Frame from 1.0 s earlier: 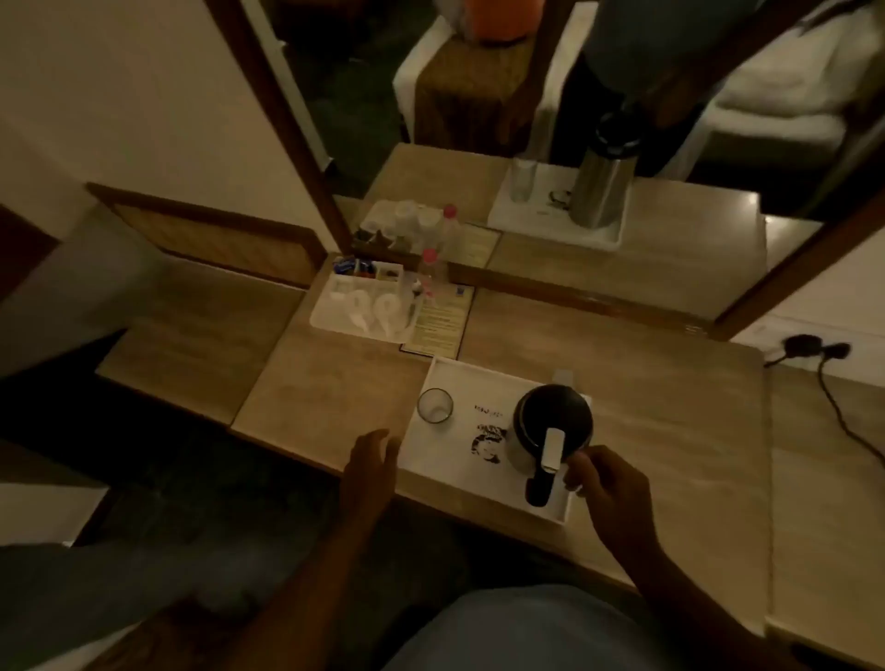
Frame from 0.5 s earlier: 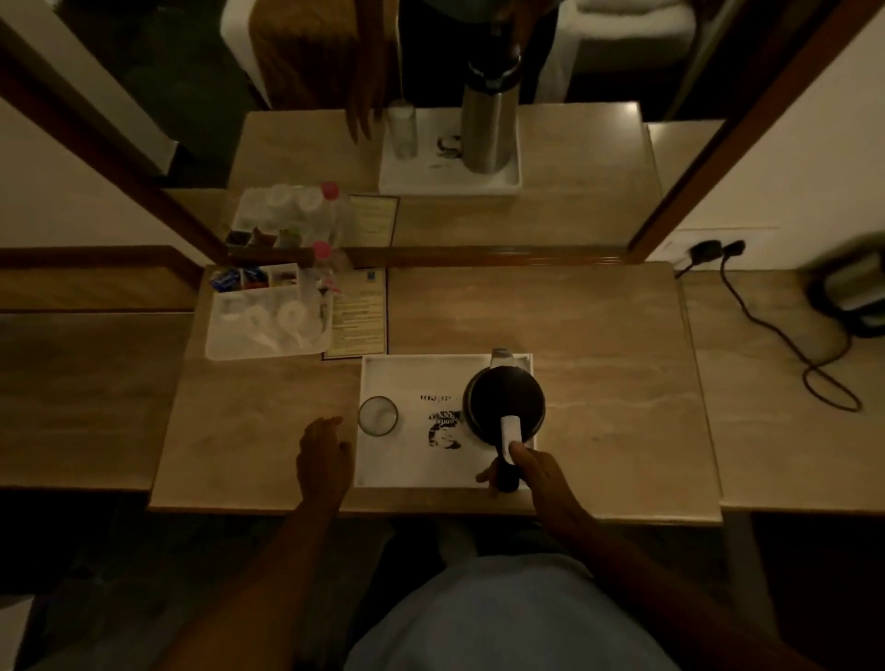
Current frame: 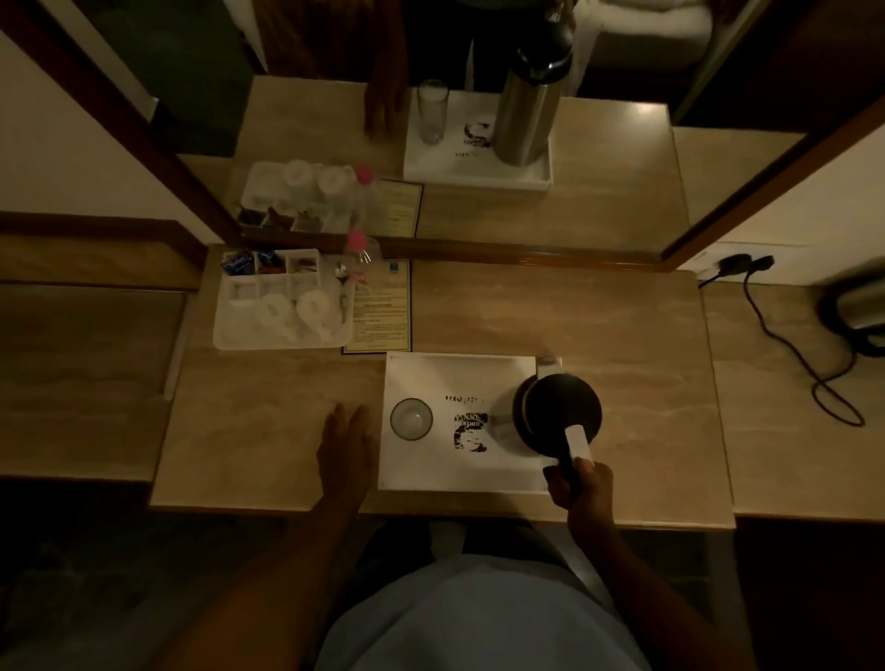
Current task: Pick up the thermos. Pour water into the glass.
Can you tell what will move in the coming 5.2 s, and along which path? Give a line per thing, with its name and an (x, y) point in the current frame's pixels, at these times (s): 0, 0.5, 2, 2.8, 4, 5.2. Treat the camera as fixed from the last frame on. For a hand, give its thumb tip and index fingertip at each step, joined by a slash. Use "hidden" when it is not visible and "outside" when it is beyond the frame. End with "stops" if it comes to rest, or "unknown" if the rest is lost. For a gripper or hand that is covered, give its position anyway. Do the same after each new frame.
steel thermos with black lid: (552, 418) (516, 434) (474, 442) (472, 446) (474, 439) (469, 437)
right hand: (568, 453)/(565, 484) (557, 454)/(573, 506) (469, 419)/(493, 454) (460, 415)/(488, 449) (456, 411)/(488, 443) (452, 407)/(485, 439)

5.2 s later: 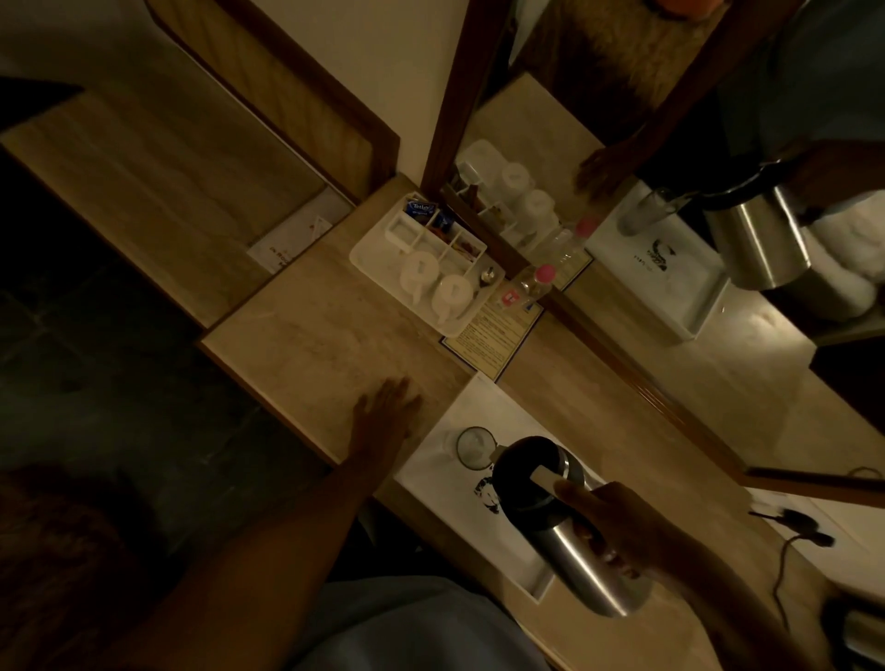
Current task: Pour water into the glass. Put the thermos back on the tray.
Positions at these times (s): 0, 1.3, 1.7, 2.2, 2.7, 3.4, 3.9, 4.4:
steel thermos with black lid: (567, 524) (562, 521) (562, 520) (558, 515) (553, 514) (541, 504) (580, 510) (585, 520)
right hand: (561, 484)/(583, 539) (556, 480)/(577, 534) (553, 475)/(578, 529) (549, 470)/(576, 524) (553, 469)/(573, 529) (582, 504)/(575, 562) (413, 657)/(420, 664) (559, 578)/(567, 583)

